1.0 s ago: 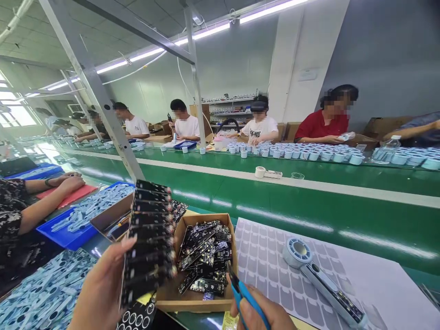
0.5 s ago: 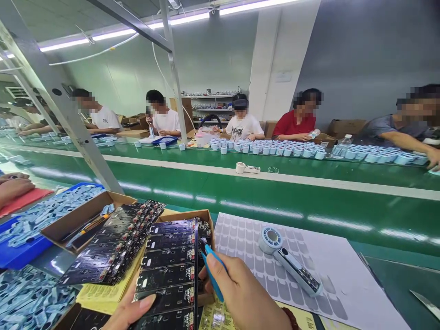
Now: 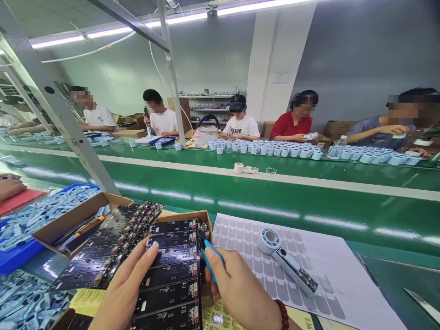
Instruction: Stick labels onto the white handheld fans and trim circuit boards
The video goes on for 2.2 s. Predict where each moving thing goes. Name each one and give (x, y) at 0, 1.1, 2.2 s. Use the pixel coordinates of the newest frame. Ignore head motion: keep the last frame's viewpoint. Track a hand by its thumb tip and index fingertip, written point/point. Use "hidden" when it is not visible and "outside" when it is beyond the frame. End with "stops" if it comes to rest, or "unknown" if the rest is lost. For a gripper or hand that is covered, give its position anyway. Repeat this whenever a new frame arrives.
black circuit board panel: hidden (165, 274) (166, 263)
blue-handled cutting pliers: (210, 257) (201, 263) (197, 269)
right hand: (205, 245)/(208, 281) (193, 243)/(196, 281) (199, 239)/(193, 268)

